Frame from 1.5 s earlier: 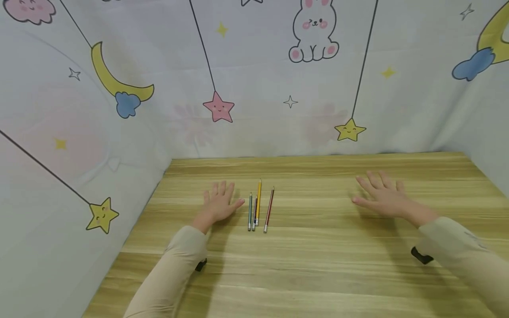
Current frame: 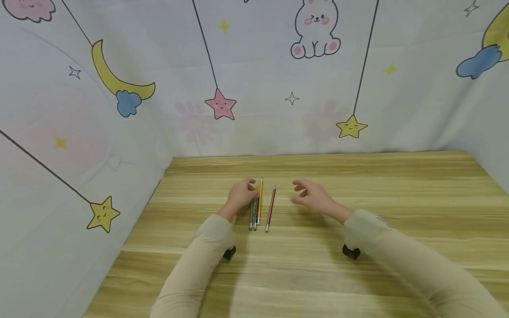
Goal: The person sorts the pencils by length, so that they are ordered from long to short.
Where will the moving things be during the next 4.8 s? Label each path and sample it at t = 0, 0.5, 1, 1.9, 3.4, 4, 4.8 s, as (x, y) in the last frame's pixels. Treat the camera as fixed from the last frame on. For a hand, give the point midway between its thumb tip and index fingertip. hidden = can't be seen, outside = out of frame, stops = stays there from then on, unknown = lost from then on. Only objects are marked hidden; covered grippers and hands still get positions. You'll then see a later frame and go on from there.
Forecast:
long yellow pencil: (260, 201) (260, 201) (260, 201) (262, 201) (275, 198) (301, 205) (321, 224)
red pencil: (271, 208) (271, 208) (271, 209) (275, 208) (293, 202) (318, 205) (340, 220)
left hand: (253, 186) (256, 186) (258, 187) (259, 187) (272, 183) (297, 190) (316, 206)
right hand: (287, 190) (276, 192) (268, 196) (269, 199) (284, 190) (310, 193) (331, 205)

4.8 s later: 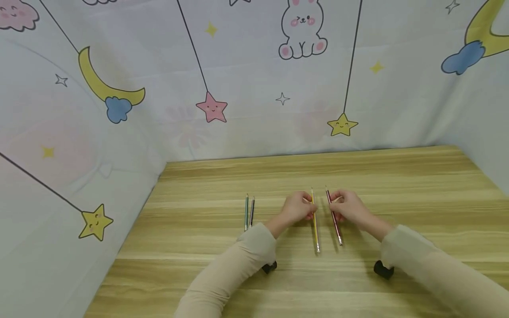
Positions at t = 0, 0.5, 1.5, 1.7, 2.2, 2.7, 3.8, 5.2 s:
red pencil: (334, 216) (333, 225) (332, 223) (331, 223) (329, 224) (326, 230) (313, 220) (313, 220)
left hand: (310, 204) (312, 208) (310, 207) (310, 207) (309, 206) (308, 207) (289, 204) (244, 201)
right hand: (324, 203) (322, 210) (315, 211) (315, 210) (314, 210) (314, 212) (304, 206) (254, 201)

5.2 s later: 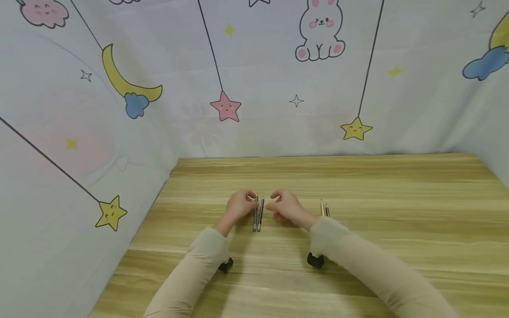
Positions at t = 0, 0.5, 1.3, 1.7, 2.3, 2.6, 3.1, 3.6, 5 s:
green pencil: (256, 214) (256, 213) (255, 213) (255, 213) (256, 211) (263, 210) (278, 212) (297, 217) (346, 230)
short black pencil: (261, 215) (261, 214) (263, 214) (267, 213) (273, 212) (279, 210) (294, 215) (315, 219) (355, 224)
left hand: (253, 200) (251, 202) (253, 204) (253, 204) (254, 202) (260, 201) (276, 203) (294, 210) (341, 220)
right hand: (264, 201) (259, 204) (258, 205) (260, 206) (264, 204) (272, 204) (285, 208) (306, 212) (343, 216)

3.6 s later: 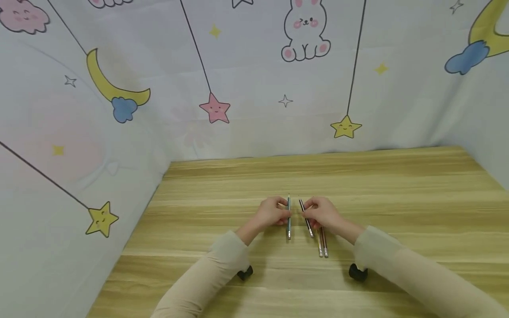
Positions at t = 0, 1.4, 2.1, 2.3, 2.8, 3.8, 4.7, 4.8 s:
green pencil: (289, 216) (337, 227) (343, 231) (343, 231) (339, 232) (331, 234) stops
short black pencil: (306, 217) (346, 221) (354, 224) (354, 224) (353, 224) (341, 232) stops
left hand: (286, 209) (332, 218) (337, 219) (339, 220) (336, 223) (328, 229) (325, 225) (325, 225)
right hand: (298, 210) (334, 213) (342, 215) (343, 215) (342, 216) (331, 221) stops

